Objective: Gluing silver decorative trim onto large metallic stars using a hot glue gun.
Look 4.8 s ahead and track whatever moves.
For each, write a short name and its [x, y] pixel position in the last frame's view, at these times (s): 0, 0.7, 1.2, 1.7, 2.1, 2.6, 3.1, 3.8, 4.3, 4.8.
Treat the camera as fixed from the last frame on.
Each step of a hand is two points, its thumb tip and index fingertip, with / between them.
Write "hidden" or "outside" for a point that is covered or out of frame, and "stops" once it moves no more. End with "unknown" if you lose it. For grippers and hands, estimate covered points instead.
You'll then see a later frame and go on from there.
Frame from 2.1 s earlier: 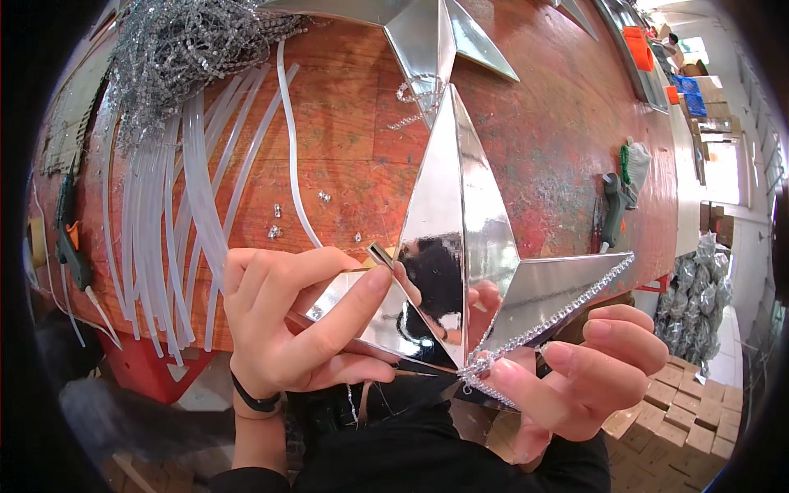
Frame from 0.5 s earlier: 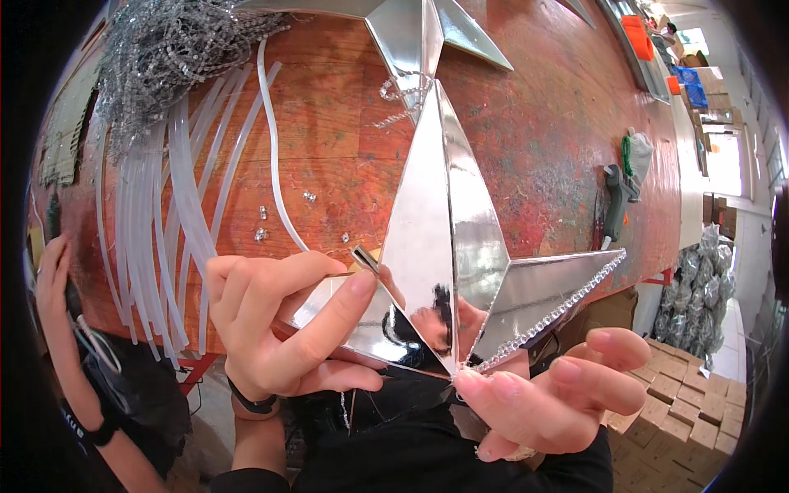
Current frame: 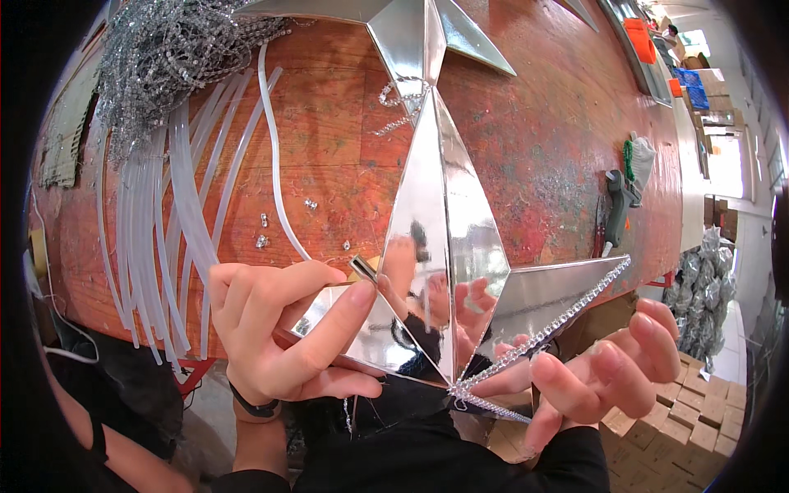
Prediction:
large silver metallic star: [446, 330] [441, 337] [439, 327] [442, 303] [440, 323] [398, 301] [430, 309] [457, 316] [458, 321] [460, 322]
dark green hot glue gun: [616, 203] [616, 203] [616, 203] [616, 203] [616, 203] [616, 203] [617, 190] [632, 313] [600, 335] [599, 334]
left hand: [394, 385]/[364, 290] [393, 392]/[356, 292] [389, 389]/[349, 289] [357, 460]/[252, 444] [300, 309]/[209, 287] [315, 303]/[240, 267] [309, 242]/[261, 194] [358, 286]/[360, 253] [351, 298]/[350, 263] [352, 293]/[352, 251]
right hand: [496, 406]/[525, 398] [563, 354]/[599, 282] [604, 284]/[626, 225] [547, 297]/[595, 204] [460, 394]/[528, 390] [567, 354]/[579, 359] [607, 199]/[629, 203] [658, 336]/[619, 269] [648, 348]/[595, 274] [655, 333]/[588, 255]

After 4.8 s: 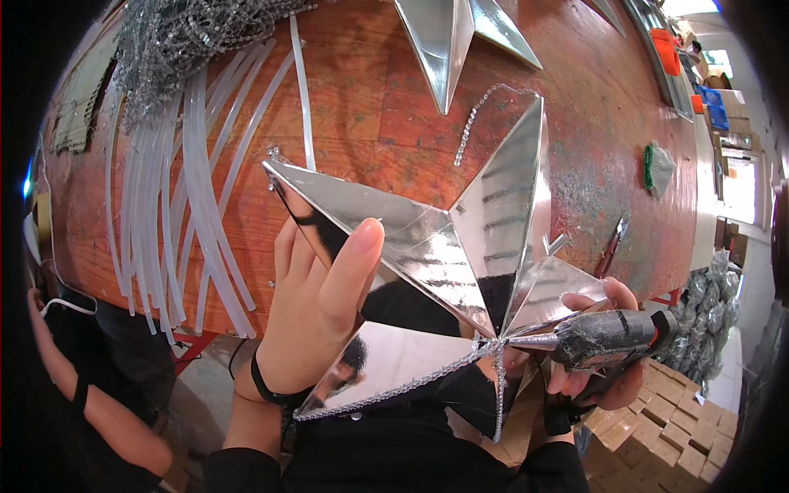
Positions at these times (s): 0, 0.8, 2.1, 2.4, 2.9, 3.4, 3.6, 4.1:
dark green hot glue gun: [611, 340] [609, 336] [622, 359] [625, 348] [629, 350] [638, 346] [639, 346] [646, 339]
left hand: [362, 274]/[366, 229] [368, 265]/[377, 214] [363, 267]/[379, 224] [361, 265]/[378, 222] [352, 270]/[367, 232] [348, 271]/[361, 234] [344, 270]/[358, 234] [339, 259]/[355, 223]
right hand: [668, 345]/[606, 258] [655, 332]/[601, 258] [664, 371]/[640, 289] [663, 360]/[634, 273] [666, 375]/[647, 276] [671, 373]/[649, 280] [664, 371]/[649, 285] [671, 356]/[656, 283]

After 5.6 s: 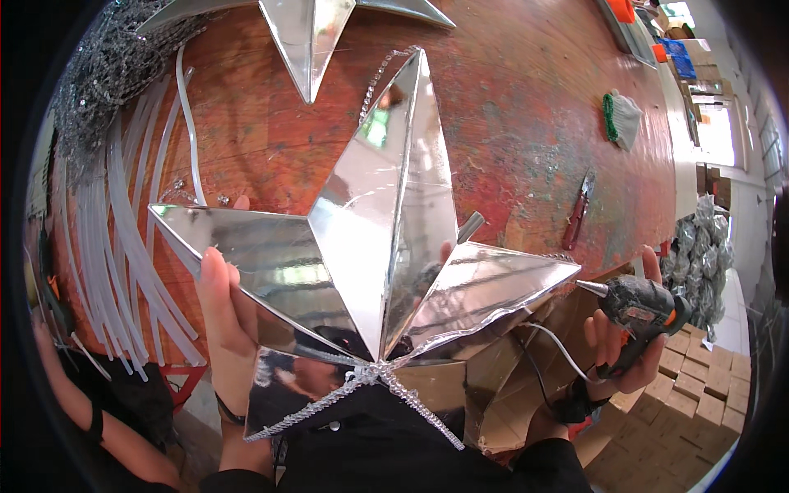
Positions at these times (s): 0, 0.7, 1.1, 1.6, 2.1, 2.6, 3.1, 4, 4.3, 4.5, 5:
large silver metallic star: [376, 333] [370, 334] [369, 336] [371, 336] [370, 336] [370, 334] [346, 321] [318, 301] [318, 300] [313, 297] [327, 301]
dark green hot glue gun: hidden [640, 299] [641, 307] [640, 305] [641, 303] [645, 297] [588, 208] [596, 206] stops
silver beaded trim strand: hidden hidden hidden hidden hidden hidden hidden [575, 250] [607, 251] [617, 251] [665, 305]
left hand: [282, 263]/[195, 231] [278, 259]/[182, 251] [268, 258]/[186, 258] [261, 257]/[194, 270] [266, 260]/[183, 250] [264, 275]/[203, 252] [276, 274]/[209, 244] [240, 239]/[204, 238] [240, 244]/[205, 239] [246, 236]/[178, 232] [259, 232]/[193, 227]

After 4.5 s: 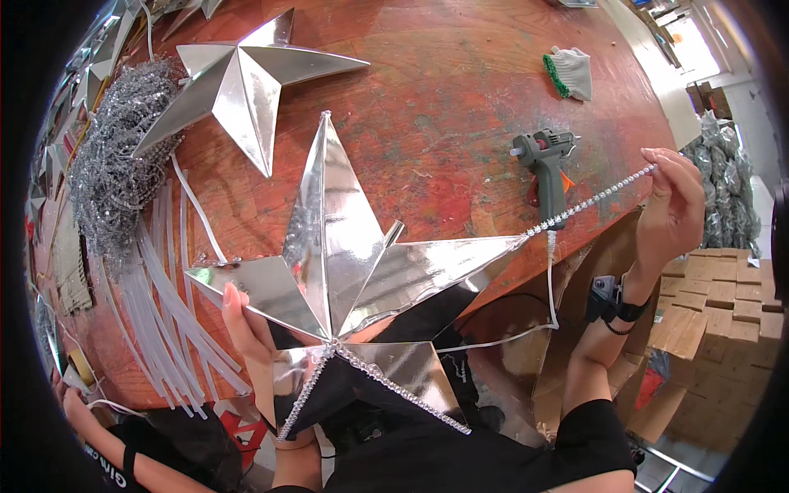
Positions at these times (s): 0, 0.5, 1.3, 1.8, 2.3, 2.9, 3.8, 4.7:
large silver metallic star: [332, 322] [343, 322] [345, 326] [346, 325] [355, 327] [377, 319] [364, 321] [373, 318]
silver beaded trim strand: [589, 202] [624, 237] hidden hidden [457, 335] [621, 234] [544, 344] hidden
left hand: [267, 285]/[211, 292] [276, 280]/[221, 286] [273, 300]/[248, 285] [263, 303]/[247, 277] [260, 272]/[269, 278] [289, 281]/[256, 256] [302, 307]/[265, 272] [302, 308]/[288, 276]
right hand: [658, 164]/[660, 152] [694, 231]/[723, 197] [371, 346]/[347, 361] [496, 298]/[467, 310] [523, 310]/[504, 310] [681, 196]/[693, 191] [552, 364]/[576, 361] [464, 360]/[400, 353]

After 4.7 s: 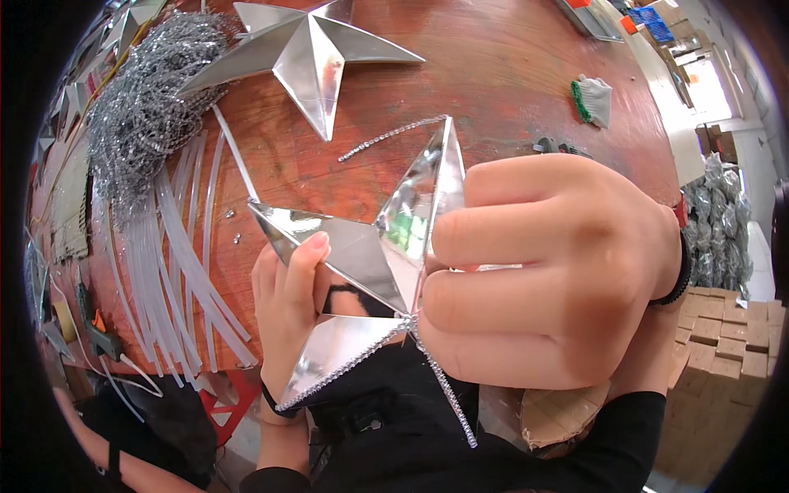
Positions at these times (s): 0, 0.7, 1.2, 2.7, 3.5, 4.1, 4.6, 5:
large silver metallic star: [397, 298] [398, 296] [377, 293] [352, 299] [420, 304] stops
silver beaded trim strand: hidden hidden hidden hidden [495, 307] [497, 311] [487, 303] [481, 300]
left hand: [323, 283]/[319, 245] [334, 267]/[328, 230] [329, 266]/[325, 233] [328, 270]/[328, 238] [338, 285]/[327, 242] [328, 268]/[326, 233] [338, 280]/[329, 241] [344, 281]/[327, 239]
right hand: [518, 323]/[474, 308] [545, 320]/[480, 306] [499, 310]/[457, 287] [431, 337]/[416, 295] [479, 359]/[511, 325] [516, 404]/[520, 296] [486, 377]/[485, 324] [475, 372]/[479, 319]

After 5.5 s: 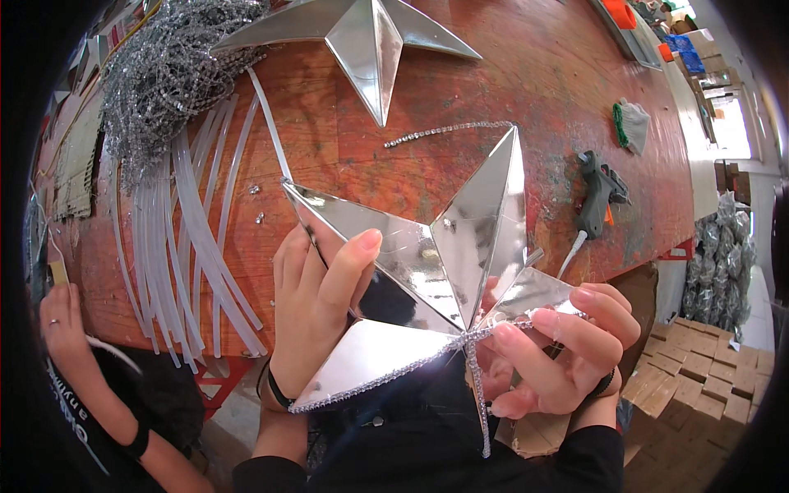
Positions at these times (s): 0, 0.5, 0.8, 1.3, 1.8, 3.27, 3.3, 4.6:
large silver metallic star: [455, 309] [456, 309] [458, 308] [450, 318] [447, 308] [452, 235] [451, 235] [423, 243]
left hand: [369, 272]/[369, 229] [370, 273]/[374, 231] [372, 270]/[377, 229] [347, 275]/[357, 239] [347, 266]/[359, 231] [360, 237]/[349, 185] [361, 238]/[351, 185] [375, 248]/[351, 190]
right hand: [503, 406]/[512, 342] [492, 432]/[493, 348] [486, 442]/[536, 341] [561, 374]/[572, 320] [575, 355]/[601, 298] [462, 206]/[460, 190] [458, 204]/[457, 188] [364, 226]/[356, 212]

